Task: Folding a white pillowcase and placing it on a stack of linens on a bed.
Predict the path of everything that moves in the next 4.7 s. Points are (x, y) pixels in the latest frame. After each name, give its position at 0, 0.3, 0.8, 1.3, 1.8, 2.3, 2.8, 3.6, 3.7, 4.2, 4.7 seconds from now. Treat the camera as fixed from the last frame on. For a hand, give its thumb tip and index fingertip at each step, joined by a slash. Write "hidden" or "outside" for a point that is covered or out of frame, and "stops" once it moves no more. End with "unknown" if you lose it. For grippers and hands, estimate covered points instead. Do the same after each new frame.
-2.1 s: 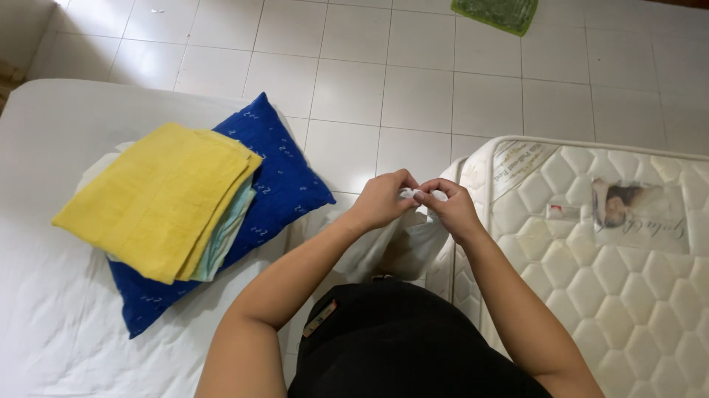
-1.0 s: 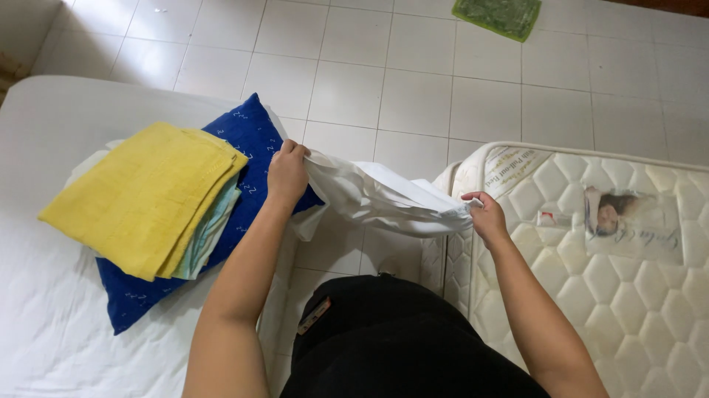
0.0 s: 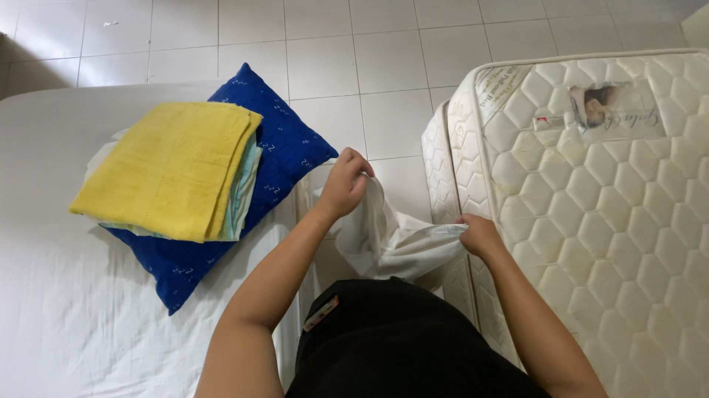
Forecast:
white pillowcase: (388, 241) (396, 252) (434, 254) (427, 236) (413, 209) (428, 213) (414, 208) (450, 194) (460, 197) (438, 207) (432, 220)
left hand: (357, 177)/(367, 173) (413, 205)/(423, 201) (421, 225)/(419, 209) (402, 218)/(399, 214) (366, 232)/(359, 207) (390, 244)/(383, 221) (293, 193)/(290, 191) (337, 222)/(314, 215) (361, 239)/(339, 215) (295, 162)/(290, 171) (333, 147)/(333, 144)
right hand: (465, 232)/(457, 220) (446, 226)/(441, 211) (436, 210)/(427, 203) (450, 185)/(436, 176) (477, 172)/(470, 165) (501, 182)/(493, 178) (563, 152)/(561, 144) (591, 133)/(595, 123) (590, 135)/(594, 123) (621, 148)/(618, 142) (543, 180)/(539, 177)

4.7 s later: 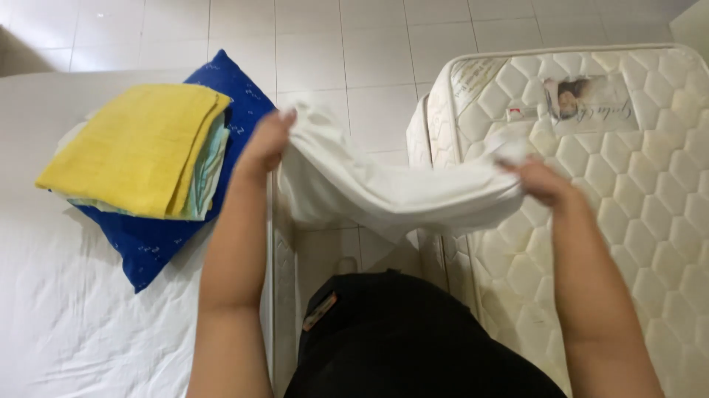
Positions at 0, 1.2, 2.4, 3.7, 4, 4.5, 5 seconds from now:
white pillowcase: (393, 193) (390, 183) (706, 195) (512, 287) (508, 298) (524, 264) (323, 180)
left hand: (295, 110)/(299, 110) (325, 140)/(317, 145) outside (489, 198)/(490, 183) (466, 226)/(444, 221) (516, 227)/(514, 209) (337, 222)/(349, 194)
right hand: (502, 160)/(502, 160) (467, 172)/(478, 160) outside outside (493, 390)/outside (562, 297)/(565, 291) (360, 196)/(356, 189)

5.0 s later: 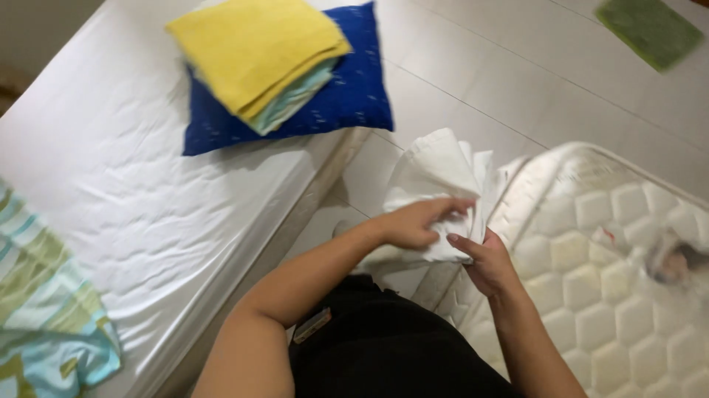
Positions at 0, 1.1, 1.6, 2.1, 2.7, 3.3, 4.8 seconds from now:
white pillowcase: (438, 193) (284, 65) (284, 78) (315, 50) (341, 79) (350, 98) (678, 288)
stack of folded linens with yellow cloth: (263, 57) (263, 57) (280, 73) (310, 43) (340, 88) (344, 89) (655, 284)
blue patterned pillow: (294, 86) (294, 86) (294, 86) (294, 86) (294, 86) (335, 105) (609, 273)
left hand: (433, 244)/(460, 224) (263, 102)/(243, 103) (251, 87)/(237, 110) (267, 49)/(264, 60) (257, 88)/(251, 124) (307, 103)/(264, 107) (637, 218)/(617, 220)
right hand: (464, 229)/(460, 218) (339, 38)/(347, 46) (322, 47)/(339, 52) (363, 51)/(369, 50) (391, 39)/(413, 64) (384, 96)/(410, 97) (656, 333)/(672, 349)

